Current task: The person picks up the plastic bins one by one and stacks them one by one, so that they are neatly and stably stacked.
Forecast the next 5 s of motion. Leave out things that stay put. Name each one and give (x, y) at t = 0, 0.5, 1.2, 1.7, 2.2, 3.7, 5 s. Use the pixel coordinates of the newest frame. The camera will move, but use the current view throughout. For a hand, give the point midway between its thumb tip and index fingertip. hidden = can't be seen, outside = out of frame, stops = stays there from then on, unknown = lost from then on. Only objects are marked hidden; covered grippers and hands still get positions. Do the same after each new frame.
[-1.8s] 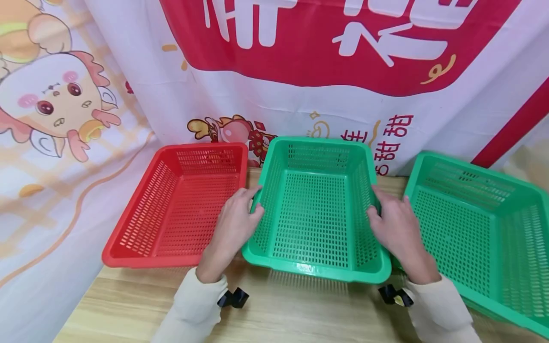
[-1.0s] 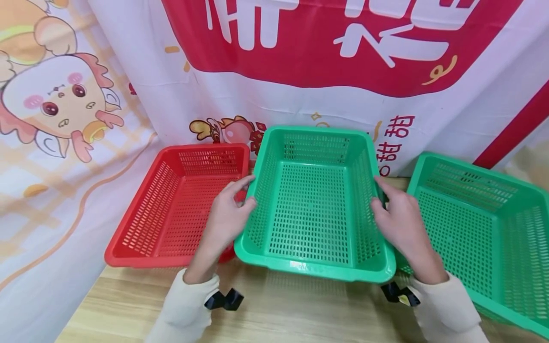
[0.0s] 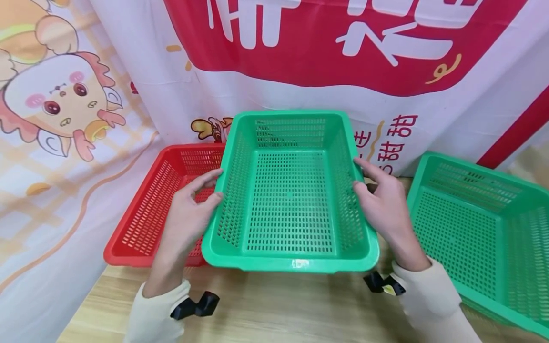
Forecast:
green perforated plastic bin: (290, 193) (278, 190) (242, 190) (217, 189) (198, 190) (184, 197) (187, 203)
left hand: (219, 179) (202, 177) (165, 176) (143, 175) (122, 177) (119, 186) (127, 196)
right hand: (352, 168) (341, 161) (306, 162) (282, 161) (262, 163) (235, 179) (235, 186)

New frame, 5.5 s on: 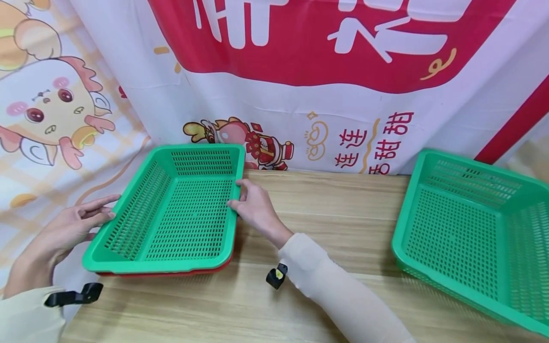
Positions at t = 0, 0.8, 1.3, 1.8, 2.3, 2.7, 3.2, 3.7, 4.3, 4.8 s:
green perforated plastic bin: (180, 210) (180, 209) (181, 209) (182, 209) (182, 211) (185, 211) (199, 212) (213, 213) (233, 212) (255, 210)
red perforated plastic bin: (176, 273) (176, 273) (176, 273) (176, 274) (176, 274) (179, 274) (191, 278) (206, 279) (228, 278) (251, 277)
left hand: (118, 203) (117, 205) (117, 206) (118, 206) (117, 208) (121, 208) (136, 208) (151, 208) (173, 204) (195, 201)
right hand: (228, 190) (228, 191) (228, 192) (228, 193) (228, 192) (230, 193) (246, 195) (261, 197) (283, 197) (306, 197)

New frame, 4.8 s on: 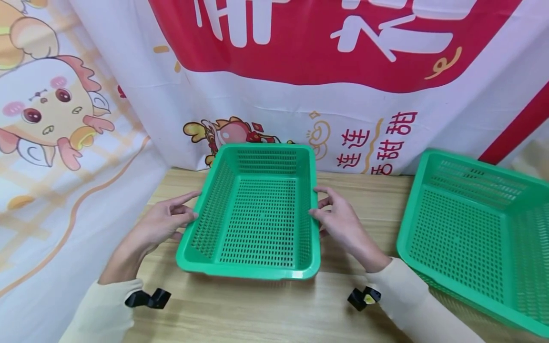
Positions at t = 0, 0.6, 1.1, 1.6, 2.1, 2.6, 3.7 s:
green perforated plastic bin: (256, 212) (276, 211) stops
red perforated plastic bin: (253, 280) (273, 281) (277, 280) (277, 281) (278, 281) (278, 281) hidden
left hand: (196, 202) (215, 200) (217, 200) (221, 198) (230, 199) (266, 207) (356, 226)
right hand: (309, 198) (329, 197) (332, 196) (338, 197) (350, 197) (382, 199) (470, 211)

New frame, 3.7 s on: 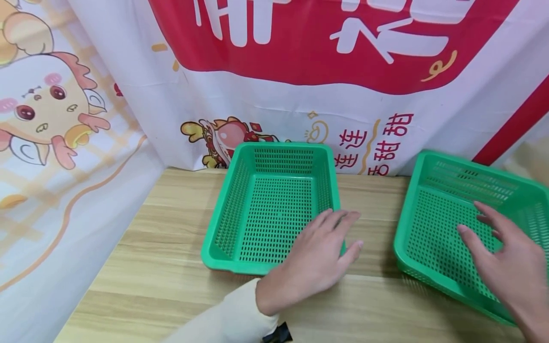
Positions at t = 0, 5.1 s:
green perforated plastic bin: (474, 236) (468, 222)
left hand: (355, 226) (405, 229)

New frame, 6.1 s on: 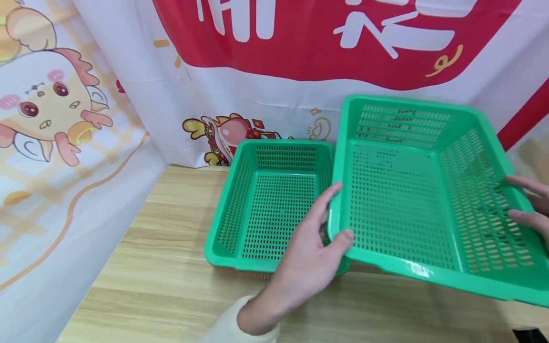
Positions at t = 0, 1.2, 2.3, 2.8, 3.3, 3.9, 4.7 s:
green perforated plastic bin: (420, 195) (306, 178) (288, 191) (285, 196) (285, 201) (284, 203) (282, 206)
left hand: (343, 205) (224, 195) (212, 205) (212, 210) (213, 213) (212, 217) (212, 222)
right hand: (501, 186) (373, 164) (345, 181) (341, 186) (338, 190) (335, 194) (333, 200)

